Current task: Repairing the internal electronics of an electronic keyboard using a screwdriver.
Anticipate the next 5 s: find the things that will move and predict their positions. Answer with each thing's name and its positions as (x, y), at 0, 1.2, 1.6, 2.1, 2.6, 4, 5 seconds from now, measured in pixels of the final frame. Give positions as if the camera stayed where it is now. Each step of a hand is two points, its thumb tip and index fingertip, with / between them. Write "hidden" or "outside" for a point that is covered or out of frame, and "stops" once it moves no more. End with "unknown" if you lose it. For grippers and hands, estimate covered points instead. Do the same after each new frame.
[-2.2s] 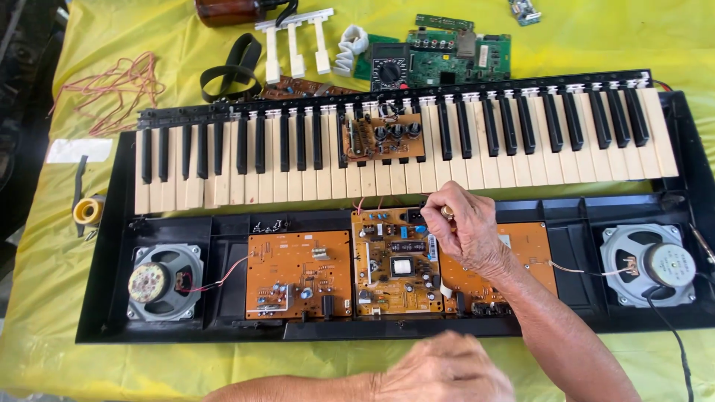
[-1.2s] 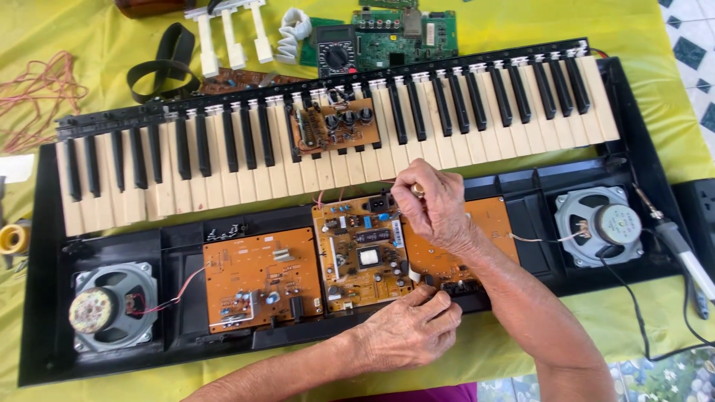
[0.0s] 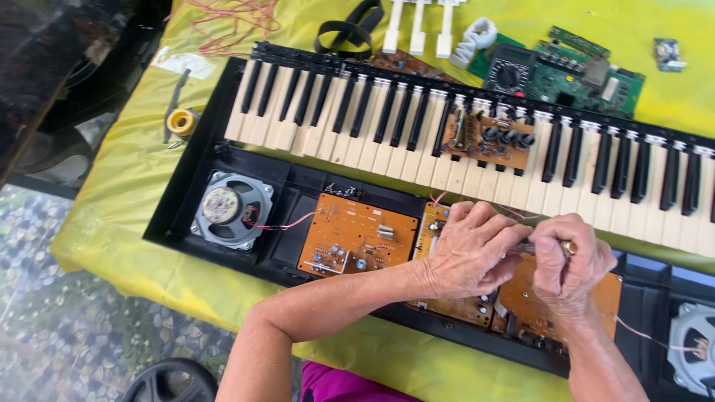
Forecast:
metal-capped screwdriver: (555, 248) (548, 264) (566, 280) (579, 287) (598, 285) (575, 261) (564, 266)
left hand: (511, 254)/(523, 230) (525, 244)/(513, 241) (521, 242)/(509, 251) (535, 262)/(534, 251) (524, 260)/(533, 248) (512, 248)/(523, 242) (513, 266)/(517, 249)
right hand: (549, 233)/(547, 236) (532, 254)/(545, 242) (526, 269)/(531, 254) (554, 265)/(536, 258) (577, 251)/(559, 254) (583, 227)/(567, 232) (547, 233)/(538, 233)

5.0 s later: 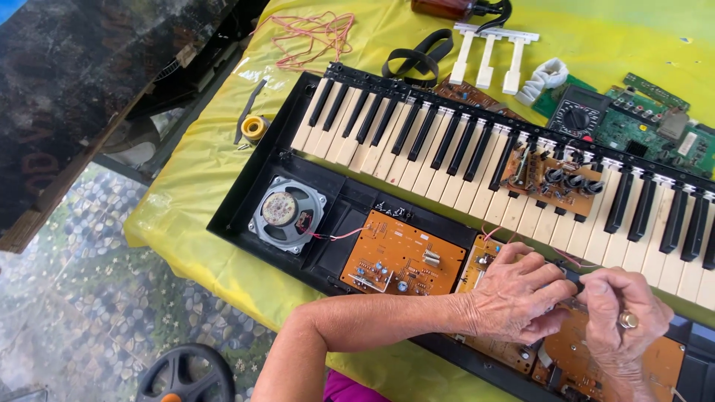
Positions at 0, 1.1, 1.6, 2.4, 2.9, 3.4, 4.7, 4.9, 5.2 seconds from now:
metal-capped screwdriver: (617, 316) (603, 303) (595, 302) (625, 285) (628, 276) (615, 300) (613, 289) (621, 290) (604, 285)
left hand: (561, 306)/(568, 289) (571, 302)/(557, 293) (565, 300)/(549, 295) (545, 265)/(562, 260) (536, 274)/(546, 270) (525, 280)/(534, 271) (508, 269)/(526, 269) stops
right hand: (601, 278)/(590, 277) (571, 287)/(582, 282) (564, 286)/(576, 277) (604, 274)/(602, 274) (614, 265)/(618, 267) (586, 289)/(593, 288) (587, 278)/(594, 281) (596, 277)/(600, 281) (585, 275)/(592, 279)

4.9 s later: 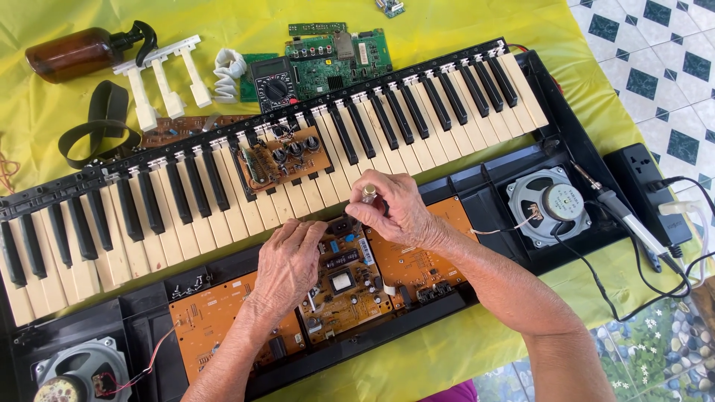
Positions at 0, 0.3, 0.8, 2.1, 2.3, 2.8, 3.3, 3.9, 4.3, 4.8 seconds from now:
metal-capped screwdriver: (369, 198) (363, 200) (361, 209) (368, 222) (368, 221) (366, 221) (359, 219) (345, 223) (342, 225) (344, 218)
right hand: (348, 203)/(354, 203) (348, 204)/(354, 203) (341, 214)/(347, 212) (345, 213)/(351, 206) (345, 217)/(348, 210) (348, 222)/(348, 215) (343, 224)/(343, 214) (341, 224)/(335, 213) (335, 229)/(336, 213) (341, 220)/(330, 208)

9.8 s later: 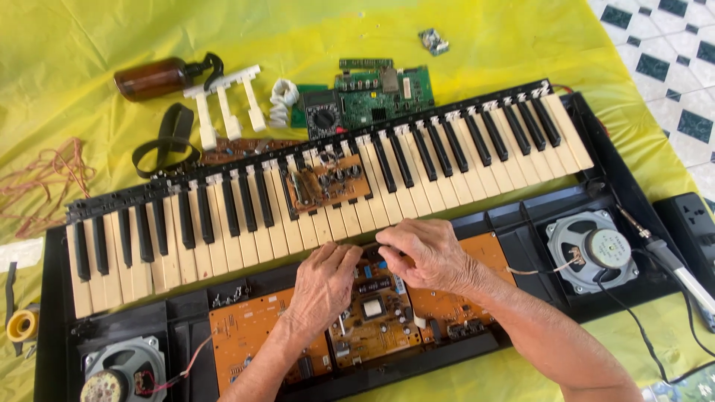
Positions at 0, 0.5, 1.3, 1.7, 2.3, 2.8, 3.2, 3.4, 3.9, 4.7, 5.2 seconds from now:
metal-capped screwdriver: (387, 247) (387, 246) (397, 244) (401, 238) (407, 237) (409, 226) (402, 244) (405, 232) (406, 232) (413, 234) (412, 232)
right hand: (383, 243)/(379, 236) (381, 244)/(382, 235) (392, 239)/(389, 235) (389, 235)/(391, 228) (394, 232)/(397, 226) (398, 224)/(401, 219) (390, 241)/(393, 240) (390, 233)/(395, 226) (387, 234)/(395, 225) (392, 233)/(395, 225) (394, 232)/(396, 226)

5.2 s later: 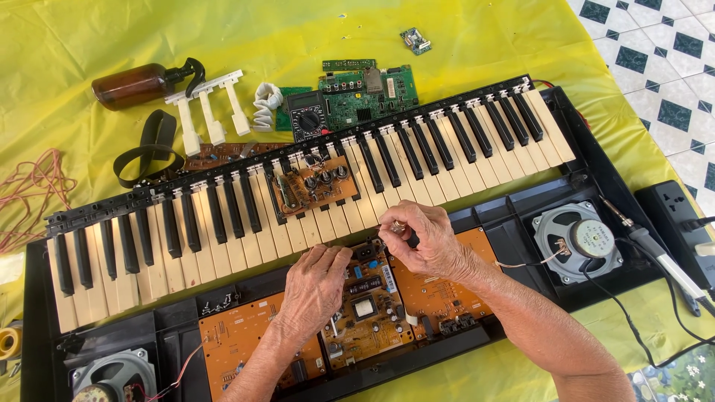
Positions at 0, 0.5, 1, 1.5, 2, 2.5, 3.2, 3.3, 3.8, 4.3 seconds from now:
right hand: (382, 231)/(384, 224) (381, 237)/(384, 235) (390, 238)/(389, 228) (372, 241)/(390, 216) (380, 233)/(393, 215) (391, 231)/(407, 216) (381, 237)/(391, 217) (380, 236)/(390, 216) (379, 234)/(385, 215) (380, 235)/(384, 223)

